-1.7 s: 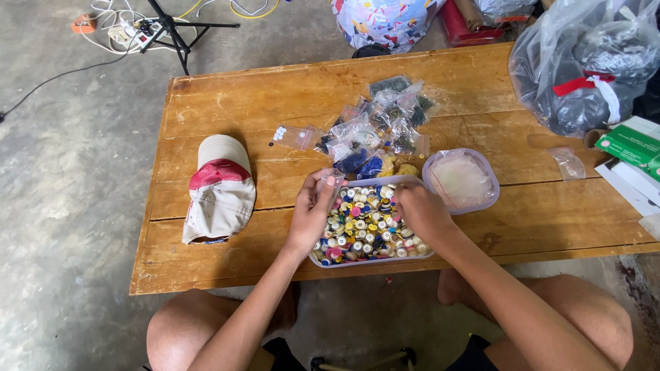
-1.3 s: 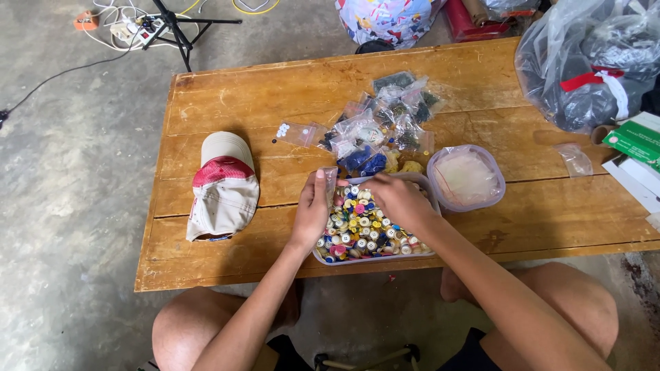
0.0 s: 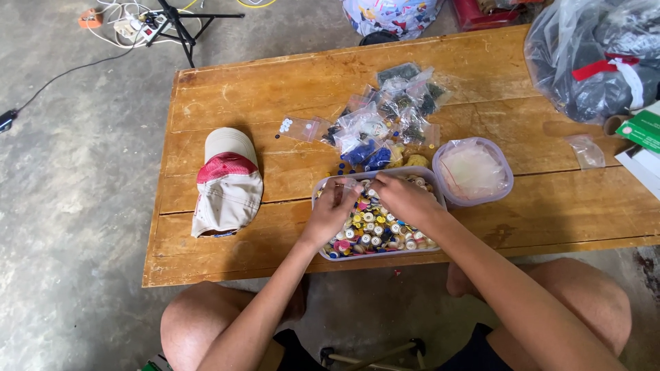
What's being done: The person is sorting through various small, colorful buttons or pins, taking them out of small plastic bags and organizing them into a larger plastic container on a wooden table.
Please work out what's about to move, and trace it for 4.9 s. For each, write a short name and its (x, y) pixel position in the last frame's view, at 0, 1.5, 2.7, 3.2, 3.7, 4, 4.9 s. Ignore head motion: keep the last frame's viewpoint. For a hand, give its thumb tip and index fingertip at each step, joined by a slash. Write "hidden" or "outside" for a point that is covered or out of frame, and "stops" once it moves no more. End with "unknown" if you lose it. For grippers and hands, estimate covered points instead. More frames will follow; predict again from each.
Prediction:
small clear zip bag of white buttons: (345, 188) (366, 195) (347, 183) (347, 188) (350, 190) (359, 201) (355, 206)
left hand: (358, 188)/(352, 187) (385, 204)/(375, 199) (363, 176)/(367, 184) (359, 194)/(355, 183) (358, 192)/(356, 180) (368, 217)/(362, 201) (365, 217)/(360, 208)
right hand: (382, 199)/(374, 187) (392, 189)/(381, 174) (403, 200)/(401, 196) (392, 225)/(393, 212) (385, 220)/(376, 222) (378, 235)/(368, 224) (381, 229)/(374, 227)

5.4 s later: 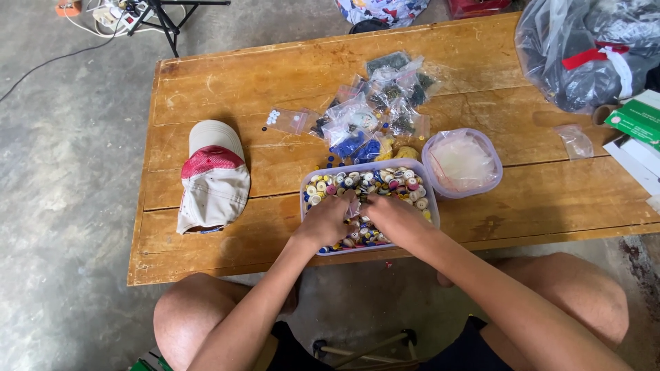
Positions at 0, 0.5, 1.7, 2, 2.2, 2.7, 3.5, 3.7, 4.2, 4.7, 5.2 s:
small clear zip bag of white buttons: (353, 207) (365, 208) (338, 186) (337, 185) (336, 184) (341, 184) (357, 193) (357, 192) (333, 176) (346, 179) (338, 172)
left hand: (355, 230)/(353, 205) (367, 221)/(364, 210) (371, 188)/(365, 188) (373, 187)/(362, 190) (375, 185)/(362, 190) (369, 187)/(367, 178) (375, 205)/(368, 194) (378, 203)/(370, 190) (347, 165)/(354, 173) (363, 178)/(363, 176) (354, 166)/(349, 160)
right hand: (378, 218)/(367, 216) (384, 205)/(382, 202) (375, 195)/(365, 179) (367, 203)/(360, 182) (366, 200)/(360, 181) (374, 195)/(369, 178) (370, 193)/(357, 187) (371, 194)/(355, 182) (389, 193)/(387, 189) (391, 196)/(386, 194) (374, 200)/(366, 183)

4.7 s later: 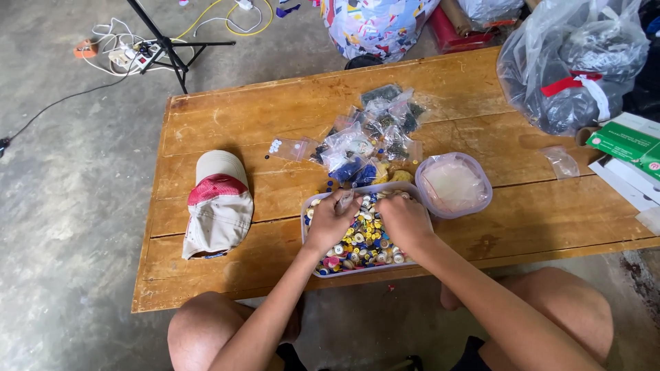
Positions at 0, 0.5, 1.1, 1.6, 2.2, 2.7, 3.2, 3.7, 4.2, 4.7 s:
small clear zip bag of white buttons: (344, 202) (337, 196) (350, 200) (355, 200) (349, 196) (324, 199) (340, 194) (306, 194) (321, 186) (338, 222)
left hand: (361, 201)/(360, 199) (351, 190)/(347, 184) (364, 210)/(349, 185) (359, 212)/(359, 185) (367, 204)/(349, 182) (316, 182)/(325, 184) (346, 185)/(332, 176) (320, 190)/(308, 186) (334, 183)/(332, 180) (330, 232)/(335, 217)
right hand: (389, 218)/(384, 217) (373, 222)/(364, 206) (374, 205)/(370, 201) (372, 202)/(368, 196) (359, 190)/(345, 184) (399, 219)/(395, 206) (361, 220)/(357, 212) (348, 222)/(338, 214) (363, 227)/(353, 220) (370, 237)/(364, 226)

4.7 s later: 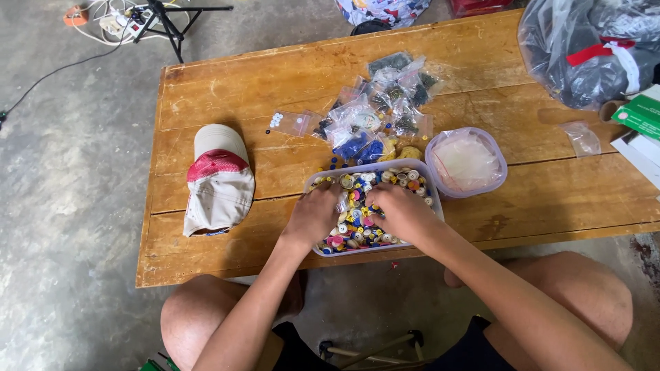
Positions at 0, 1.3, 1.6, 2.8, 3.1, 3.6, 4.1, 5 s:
small clear zip bag of white buttons: (341, 201) (335, 205) (336, 209) (334, 193) (350, 192) (352, 189) (350, 194) (351, 188)
few white buttons: hidden hidden hidden (355, 203) (368, 194) (376, 189) (369, 179) (354, 184)
left hand: (333, 211)/(339, 196) (323, 213)/(336, 198) (332, 222)/(340, 198) (341, 201)/(341, 190) (355, 197)/(355, 187) (372, 193)/(372, 181) (365, 205)/(356, 186) (361, 197)/(349, 184)
right hand: (375, 216)/(369, 205) (345, 216)/(343, 208) (349, 213)/(348, 212) (361, 209)/(354, 203) (370, 193)/(363, 186) (379, 187)/(364, 179) (374, 182)/(357, 169) (362, 182)/(348, 171)

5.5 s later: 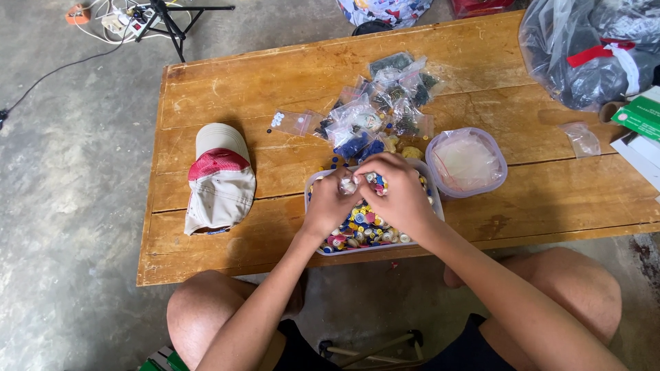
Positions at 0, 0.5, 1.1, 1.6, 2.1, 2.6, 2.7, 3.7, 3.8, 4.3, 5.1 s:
small clear zip bag of white buttons: (349, 185) (343, 175) (340, 175) (338, 175) (343, 170) (341, 174) (341, 174) (360, 179) (367, 179) (362, 179) (359, 182)
few white buttons: hidden hidden hidden hidden (391, 226) (387, 228) (387, 229) (395, 154) (390, 157) (374, 170) (366, 166)
left hand: (368, 188)/(360, 186) (350, 171)/(338, 150) (343, 155)/(340, 149) (319, 153)/(346, 146) (329, 152)/(353, 152) (327, 154)/(351, 162) (325, 155)/(350, 162) (357, 166)/(371, 162) (372, 175)/(377, 162) (377, 186)/(368, 160) (370, 178)/(363, 157)
right hand: (363, 177)/(357, 174) (396, 221)/(392, 216) (396, 234)/(393, 232) (381, 220)/(386, 221) (385, 237)/(384, 232) (384, 239)/(379, 233) (382, 240)/(377, 234) (395, 161)/(389, 143) (389, 163)/(384, 147) (386, 169)/(368, 156) (375, 167)/(363, 152)

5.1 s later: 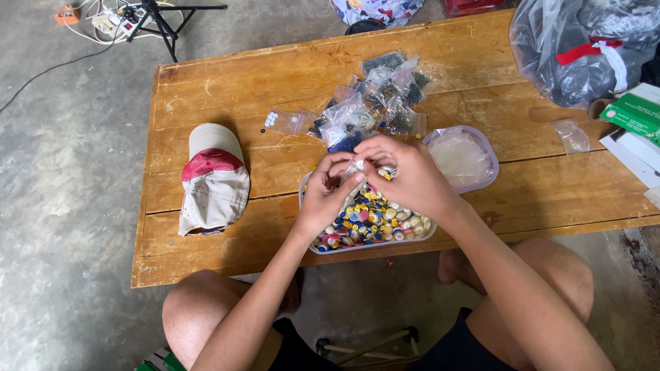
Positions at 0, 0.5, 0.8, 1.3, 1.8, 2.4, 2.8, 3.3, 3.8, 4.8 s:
small clear zip bag of white buttons: (352, 180) (355, 179) (359, 181) (357, 173) (343, 176) (340, 159) (346, 136) (360, 151) (351, 151) (351, 151)
left hand: (363, 177)/(356, 156) (347, 166)/(356, 161) (352, 162)/(365, 159) (343, 148)/(360, 153) (327, 149)/(345, 155) (349, 148)/(344, 143) (335, 155)/(330, 149) (368, 211)/(357, 201) (368, 216)/(357, 195) (360, 207)/(363, 196)
right hand: (368, 166)/(355, 151) (366, 163)/(361, 144) (376, 158)/(362, 150) (367, 148)/(358, 137) (361, 152)/(359, 133) (349, 150)/(342, 139) (360, 132)/(359, 129) (372, 153)/(368, 152) (373, 139)/(369, 138) (418, 157)/(417, 157)

